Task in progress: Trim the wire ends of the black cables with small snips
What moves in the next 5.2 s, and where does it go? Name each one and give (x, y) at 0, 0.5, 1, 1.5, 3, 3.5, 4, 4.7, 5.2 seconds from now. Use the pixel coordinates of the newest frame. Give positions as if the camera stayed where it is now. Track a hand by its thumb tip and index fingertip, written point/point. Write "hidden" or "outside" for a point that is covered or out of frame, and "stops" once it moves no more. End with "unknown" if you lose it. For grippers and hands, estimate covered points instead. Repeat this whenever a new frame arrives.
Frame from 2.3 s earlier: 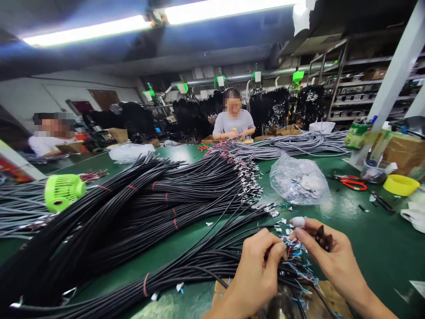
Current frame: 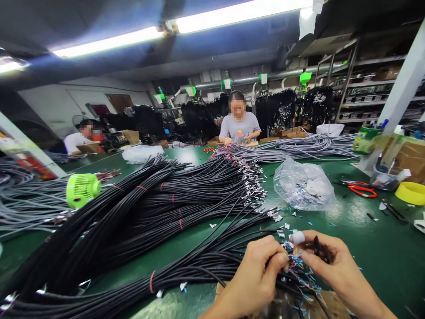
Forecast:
small dark snips: (321, 250) (320, 253) (324, 259) (322, 251) (329, 254) (331, 279) (329, 260) (319, 265) (316, 295)
left hand: (285, 253)/(287, 275) (283, 253)/(286, 271) (282, 253)/(286, 271) (286, 255)/(286, 278) (285, 257)/(288, 261) (291, 252)/(287, 276) (287, 258)/(284, 264) (284, 263)/(288, 271) (284, 260)/(286, 273)
right hand: (297, 250)/(289, 244) (295, 252)/(290, 242) (298, 253)/(291, 245) (296, 253)/(288, 247) (297, 252)/(294, 244) (303, 256)/(298, 247) (302, 249)/(296, 241) (295, 263)/(290, 254) (314, 272)/(288, 267)

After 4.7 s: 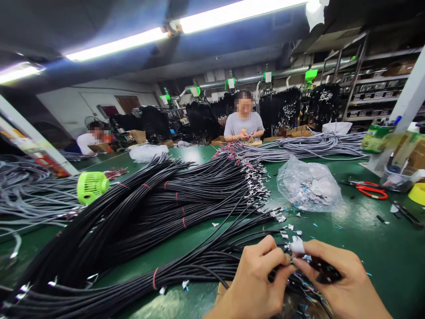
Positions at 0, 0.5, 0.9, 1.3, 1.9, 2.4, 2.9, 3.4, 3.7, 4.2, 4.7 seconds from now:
small dark snips: (325, 270) (321, 303) (328, 280) (331, 265) (333, 264) (329, 271) (330, 266) stops
black cable with colored wire ends: (276, 267) (274, 266) (276, 266) (275, 258) (277, 262) (274, 262) (274, 260) (272, 261) stops
left hand: (287, 266)/(291, 274) (287, 263)/(289, 277) (286, 262)/(284, 275) (288, 255)/(288, 271) (290, 260)/(291, 271) (290, 254)/(288, 284) (292, 256)/(289, 285) (290, 255)/(285, 285) (291, 254)/(289, 274) (290, 250)/(289, 270) (289, 250)/(285, 279)
right hand: (299, 267)/(293, 257) (320, 277)/(291, 272) (306, 261)/(297, 252) (304, 253)/(300, 244) (307, 254)/(299, 242) (302, 262)/(295, 250) (302, 260)/(296, 247) (301, 263)/(297, 249) (299, 258)/(293, 244) (299, 258)/(296, 243) (302, 259)/(299, 243)

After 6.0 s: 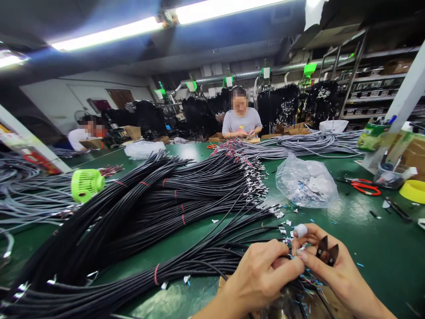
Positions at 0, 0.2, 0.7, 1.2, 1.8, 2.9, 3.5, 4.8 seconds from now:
small dark snips: (327, 253) (336, 253) (333, 280) (334, 272) (332, 273) (329, 284) (326, 279) (324, 273)
black cable with colored wire ends: (282, 259) (283, 260) (277, 257) (275, 257) (278, 259) (271, 251) (271, 256) (272, 258)
left hand: (293, 266)/(302, 265) (288, 268)/(298, 276) (279, 270)/(298, 280) (279, 251)/(278, 283) (284, 257)/(288, 289) (286, 254)/(289, 254) (289, 256)/(290, 270) (292, 252)/(288, 281)
right hand: (301, 251)/(295, 233) (305, 245)/(302, 233) (309, 262)/(296, 252) (305, 254)/(300, 236) (304, 263)/(296, 248) (306, 260)/(300, 253) (301, 264)/(294, 252) (298, 260)/(290, 257)

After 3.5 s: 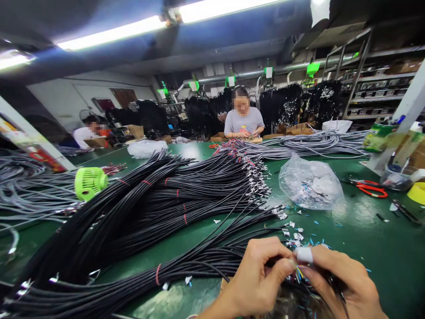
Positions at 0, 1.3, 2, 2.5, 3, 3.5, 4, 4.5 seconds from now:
small dark snips: (337, 286) (333, 279) (332, 282) (335, 267) (332, 277) (334, 288) (330, 283) (336, 286)
left hand: (296, 261)/(297, 275) (298, 256)/(295, 286) (306, 267)/(303, 279) (299, 262)/(302, 262) (297, 264)/(298, 272) (299, 260)/(290, 283) (303, 273)/(290, 297) (298, 270)/(295, 281)
right hand: (308, 269)/(302, 256) (305, 265)/(297, 262) (313, 265)/(301, 262) (309, 257)/(305, 259) (311, 265)/(301, 260) (309, 270)/(298, 264) (312, 263)/(302, 257) (313, 270)/(301, 267)

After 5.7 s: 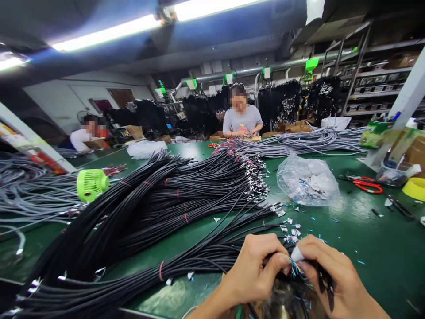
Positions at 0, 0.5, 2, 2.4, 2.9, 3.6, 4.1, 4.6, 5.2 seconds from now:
small dark snips: (325, 281) (327, 268) (336, 262) (337, 278) (338, 269) (330, 266) (328, 265) (333, 269) (330, 272)
left hand: (289, 256)/(287, 277) (288, 251)/(285, 274) (296, 257)/(295, 257) (292, 255)/(292, 256) (294, 254)/(293, 259) (293, 253)/(295, 262) (296, 257)/(296, 278) (293, 250)/(286, 274) (293, 249)/(291, 271)
right hand: (303, 265)/(297, 272) (301, 257)/(295, 255) (307, 251)/(306, 255) (310, 257)/(307, 254) (309, 252)/(305, 246) (305, 256)/(299, 251) (301, 254)/(299, 265) (301, 260)/(294, 249) (304, 258)/(294, 249)

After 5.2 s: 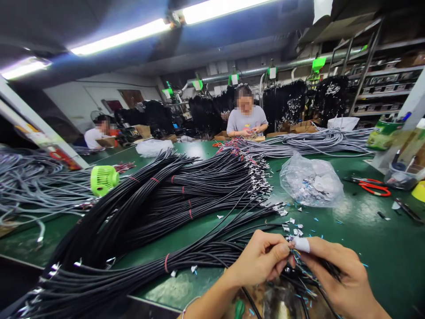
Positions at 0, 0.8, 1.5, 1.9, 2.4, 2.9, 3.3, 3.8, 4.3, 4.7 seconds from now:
small dark snips: (331, 269) (319, 224) (317, 245) (319, 246) (316, 246) (316, 250) (315, 264) (323, 259) (316, 255) (308, 247)
black cable with foil-wrapped end: hidden (253, 222) (275, 230) (278, 233) (278, 238) (277, 240) (274, 236) (272, 237) (269, 235) (270, 234)
left hand: (294, 245)/(291, 268) (265, 226)/(267, 224) (279, 230)/(285, 235) (279, 238)/(287, 220) (282, 241)/(290, 234) (283, 241)/(290, 240) (280, 235)/(286, 242) (280, 234)/(285, 248) (277, 228)/(282, 246) (277, 228)/(281, 250)
right hand: (305, 256)/(295, 246) (315, 221)/(304, 215) (295, 237)/(292, 241) (296, 236)/(295, 238) (294, 237)/(293, 241) (295, 239)/(292, 240) (298, 245)/(291, 233) (299, 246)/(289, 234) (295, 245)/(291, 227) (293, 243)/(287, 232)

